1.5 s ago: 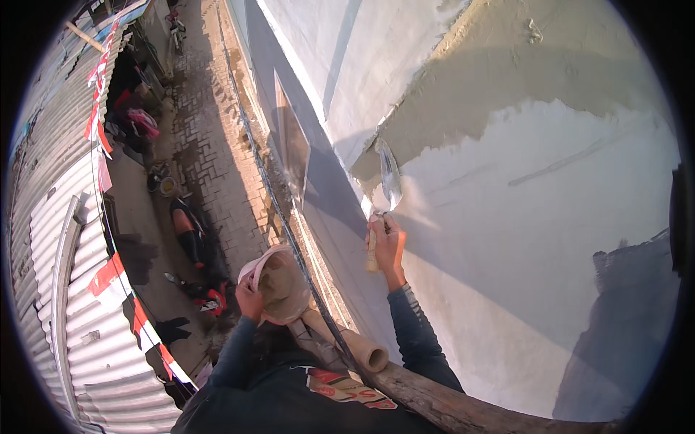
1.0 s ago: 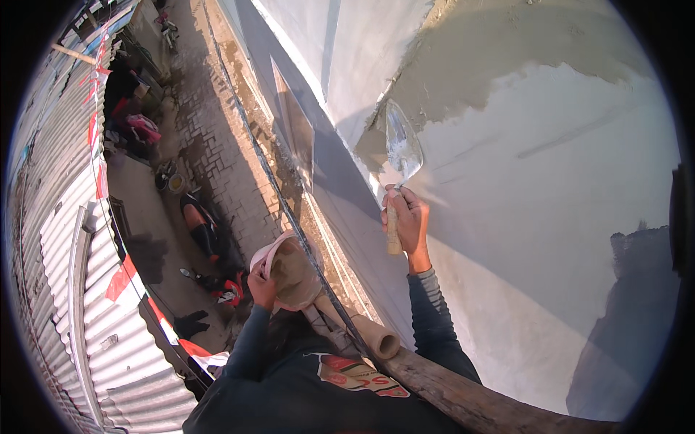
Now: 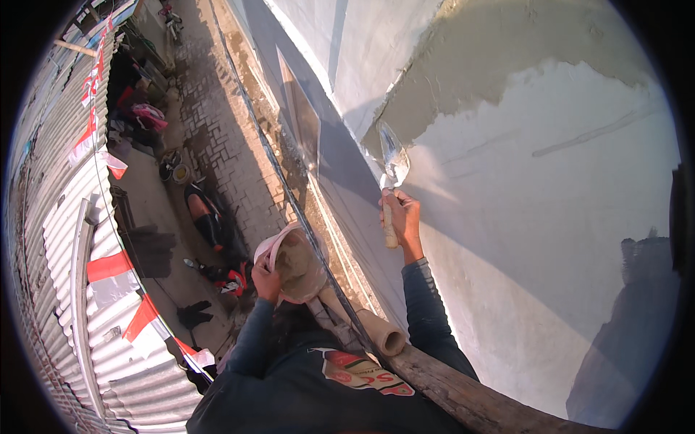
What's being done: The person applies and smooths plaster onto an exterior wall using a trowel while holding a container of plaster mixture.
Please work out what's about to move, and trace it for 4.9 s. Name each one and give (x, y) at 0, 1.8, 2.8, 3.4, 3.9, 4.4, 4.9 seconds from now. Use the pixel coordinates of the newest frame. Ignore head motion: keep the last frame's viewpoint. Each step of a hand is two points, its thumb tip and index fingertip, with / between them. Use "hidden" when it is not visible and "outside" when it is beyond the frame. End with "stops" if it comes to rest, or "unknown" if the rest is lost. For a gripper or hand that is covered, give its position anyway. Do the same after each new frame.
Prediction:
metal trowel with wooden handle: (391, 181) (444, 158) (396, 171) (398, 116) (388, 199) (414, 202) (377, 150)
right hand: (386, 192)/(382, 200) (421, 180)/(424, 179) (390, 185)/(390, 195) (385, 136)/(389, 147) (380, 214)/(385, 219) (401, 223)/(404, 226) (367, 154)/(369, 163)

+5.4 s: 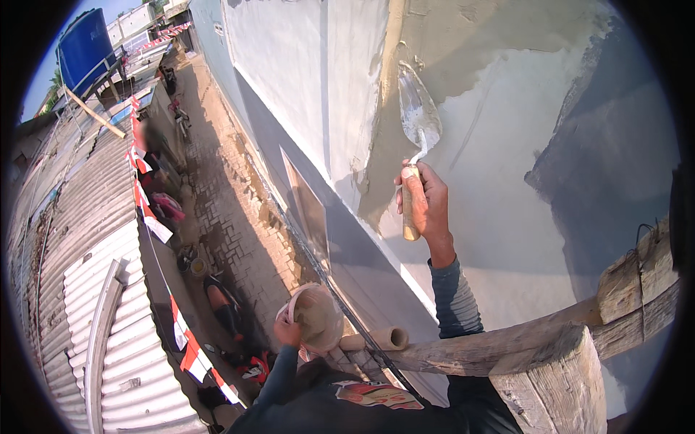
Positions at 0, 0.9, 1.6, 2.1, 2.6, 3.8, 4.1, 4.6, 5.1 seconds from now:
metal trowel with wooden handle: (418, 150) (382, 194) (377, 229) (382, 241) (360, 245) (359, 224) (361, 217) (367, 203) (381, 233)
left hand: (296, 317)/(290, 307) (296, 327)/(291, 312) (293, 330)/(289, 313) (294, 330)/(290, 315) (293, 331)/(289, 312) (290, 329)/(287, 313) (292, 326)/(288, 311) (293, 325)/(289, 311) (297, 325)/(295, 309)
right hand: (408, 169)/(400, 171) (376, 203)/(370, 210) (369, 239)/(368, 243) (377, 249)/(383, 253) (367, 242)/(358, 250) (367, 221)/(362, 228) (370, 213)/(365, 221) (380, 199)/(374, 208) (384, 247)/(379, 253)

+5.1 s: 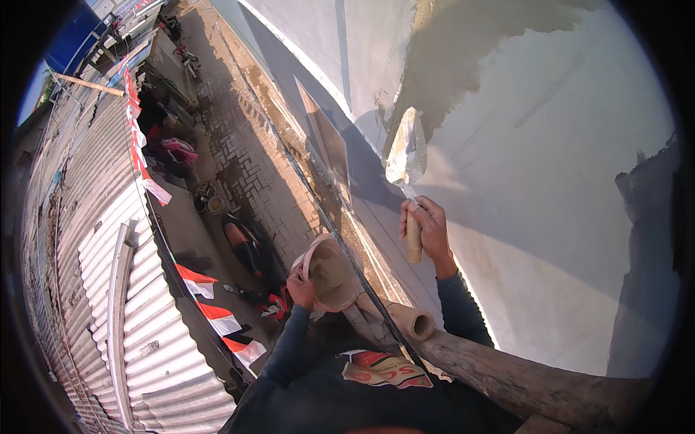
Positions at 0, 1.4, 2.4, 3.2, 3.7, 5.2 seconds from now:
metal trowel with wooden handle: (409, 184) (432, 147) (408, 161) (390, 204) (397, 197) (403, 191)
right hand: (412, 202)/(405, 209) (422, 161)/(431, 168) (399, 180)/(407, 179) (382, 211)/(384, 220) (387, 205)/(389, 210) (395, 203)/(401, 202)

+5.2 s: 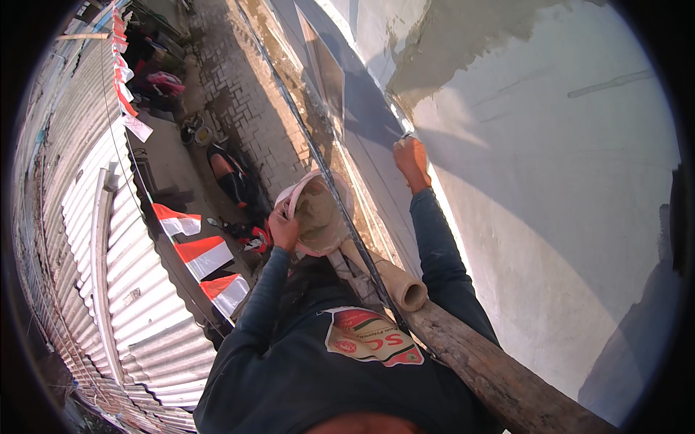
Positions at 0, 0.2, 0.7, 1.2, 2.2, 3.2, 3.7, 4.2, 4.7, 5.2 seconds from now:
metal trowel with wooden handle: (406, 133) (410, 134) (409, 138) (410, 133) (438, 120) (435, 168) (426, 49) hidden hidden (464, 84)
pink plaster bucket: (315, 215) (316, 214) (317, 213) (316, 212) (319, 211) (317, 206) (295, 217) (280, 221) (294, 227) (304, 218)
left hand: (292, 215)/(295, 199) (293, 215)/(295, 197) (294, 211)/(294, 194) (295, 211)/(296, 194) (303, 211)/(305, 198) (294, 204)/(291, 190) (273, 219)/(269, 202) (255, 223)/(252, 208) (267, 224)/(266, 212) (276, 210)/(280, 201)
right hand: (397, 145)/(403, 145) (401, 142)/(407, 145) (401, 147)/(406, 150) (403, 144)/(408, 146) (424, 139)/(423, 133) (432, 194)/(433, 200) (405, 67)/(395, 74) outside unknown

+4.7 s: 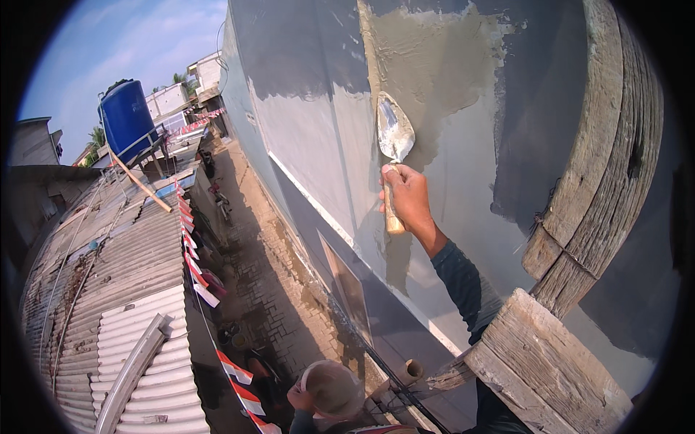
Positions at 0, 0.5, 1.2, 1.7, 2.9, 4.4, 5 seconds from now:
metal trowel with wooden handle: (394, 157) (407, 249) (472, 334) (495, 264) (428, 135) (443, 126) (436, 186)
pink plaster bucket: (331, 391) (340, 384) (350, 374) (345, 371) (329, 383) (336, 386) (337, 389)
left hand: (308, 388)/(307, 379) (315, 378)/(319, 371) (324, 368)/(325, 364) (327, 364)/(328, 361) (308, 380)/(309, 372) (312, 382)/(313, 376) (315, 385)/(314, 377)
right hand: (385, 167)/(382, 177) (403, 266)/(403, 270) (466, 369)/(474, 367) (489, 311)/(495, 300) (426, 155)/(428, 157) (439, 144)/(439, 145) (433, 198)/(433, 200)

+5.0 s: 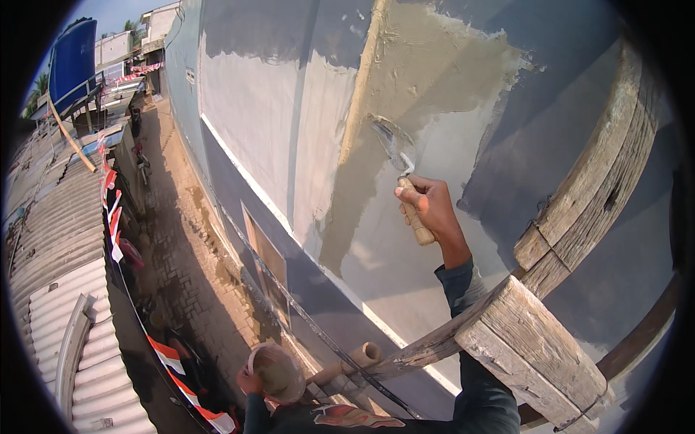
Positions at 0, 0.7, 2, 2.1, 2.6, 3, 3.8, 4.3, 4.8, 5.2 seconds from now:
metal trowel with wooden handle: (405, 174) (414, 103) (406, 143) (451, 118) (454, 127) (399, 167) (505, 121) (484, 140) (509, 139) (423, 175)
right hand: (401, 184)/(398, 186) (401, 113)/(398, 118) (398, 161)/(397, 163) (435, 133)/(431, 135) (447, 142)/(439, 139) (403, 172)/(396, 175) (504, 136)/(494, 124) (464, 157)/(457, 154) (499, 159)/(492, 146) (429, 186)/(416, 184)

